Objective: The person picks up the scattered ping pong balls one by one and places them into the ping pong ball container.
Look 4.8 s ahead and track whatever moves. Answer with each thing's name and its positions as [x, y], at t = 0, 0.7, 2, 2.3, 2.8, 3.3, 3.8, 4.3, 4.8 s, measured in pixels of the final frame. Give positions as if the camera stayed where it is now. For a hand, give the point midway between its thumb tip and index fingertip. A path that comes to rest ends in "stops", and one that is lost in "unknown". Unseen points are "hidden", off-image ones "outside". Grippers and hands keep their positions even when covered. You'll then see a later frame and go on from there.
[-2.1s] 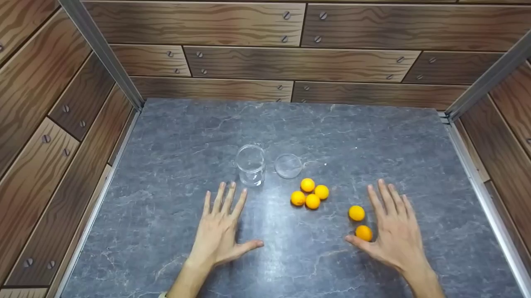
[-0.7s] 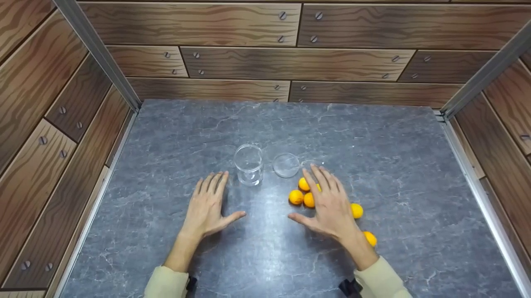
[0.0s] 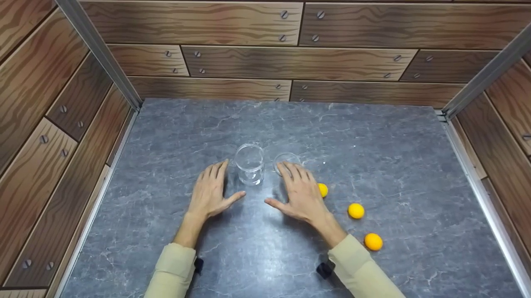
clear plastic container: [250, 164] [250, 164] [250, 171] [250, 175] [252, 181] [256, 189] [262, 197] [269, 203] [276, 209]
left hand: [245, 180] [249, 168] [252, 176] [252, 179] [254, 186] [257, 194] [263, 201] [270, 207] [277, 213]
right hand: [279, 184] [269, 170] [269, 175] [269, 178] [271, 184] [275, 192] [281, 200] [288, 207] [295, 214]

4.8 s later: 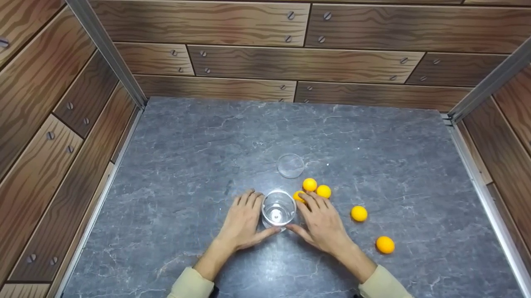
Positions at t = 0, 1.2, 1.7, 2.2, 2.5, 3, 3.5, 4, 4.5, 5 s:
right hand: [298, 215] [313, 220] [334, 218] [355, 221] [366, 225] [379, 233] [381, 240] [382, 244] stops

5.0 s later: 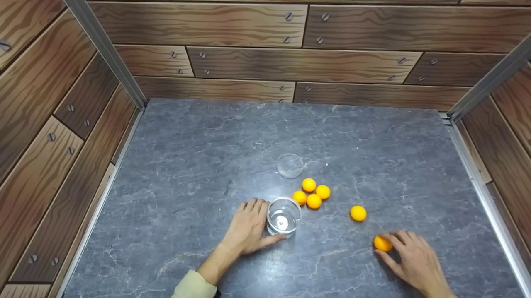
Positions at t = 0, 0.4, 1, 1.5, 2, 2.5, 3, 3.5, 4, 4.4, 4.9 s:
orange ping pong ball: [382, 243] [377, 238] [365, 230] [355, 225] [345, 219] [331, 214] [315, 212] [298, 211] [284, 210] [280, 209] [277, 216]
right hand: [383, 246] [378, 242] [367, 233] [356, 227] [346, 222] [333, 217] [316, 216] [300, 214] [287, 214] stops

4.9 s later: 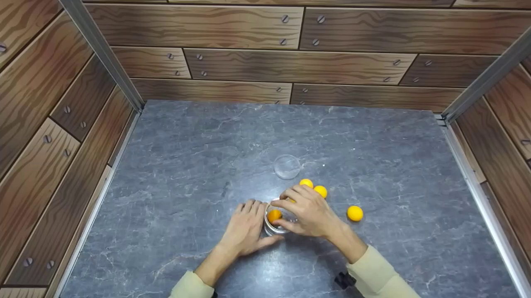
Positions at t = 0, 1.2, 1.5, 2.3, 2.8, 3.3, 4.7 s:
right hand: [281, 214] [302, 215] [315, 216] [342, 215] [351, 212] [354, 211] [356, 214]

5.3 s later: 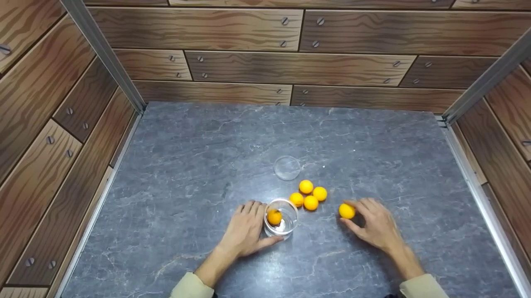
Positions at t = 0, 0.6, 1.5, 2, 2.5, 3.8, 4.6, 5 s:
orange ping pong ball: [347, 211] [337, 210] [320, 207] [305, 205] [293, 208] [283, 227] stops
right hand: [349, 214] [340, 213] [321, 209] [308, 208] [296, 211] [287, 217] [301, 215] [309, 212]

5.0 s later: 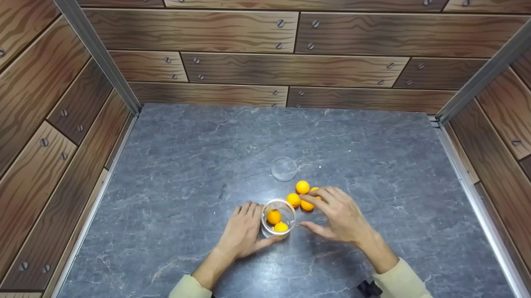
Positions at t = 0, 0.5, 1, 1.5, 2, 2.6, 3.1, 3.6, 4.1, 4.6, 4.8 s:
orange ping pong ball: [315, 192] [315, 192] [315, 192] [315, 192] [315, 192] [315, 192] [317, 194] [317, 194] [321, 195] [324, 197] [326, 198]
right hand: [306, 212] [315, 209] [323, 206] [325, 203] [323, 198] [320, 197] [320, 197] [320, 198] [323, 198] [327, 200] [328, 201]

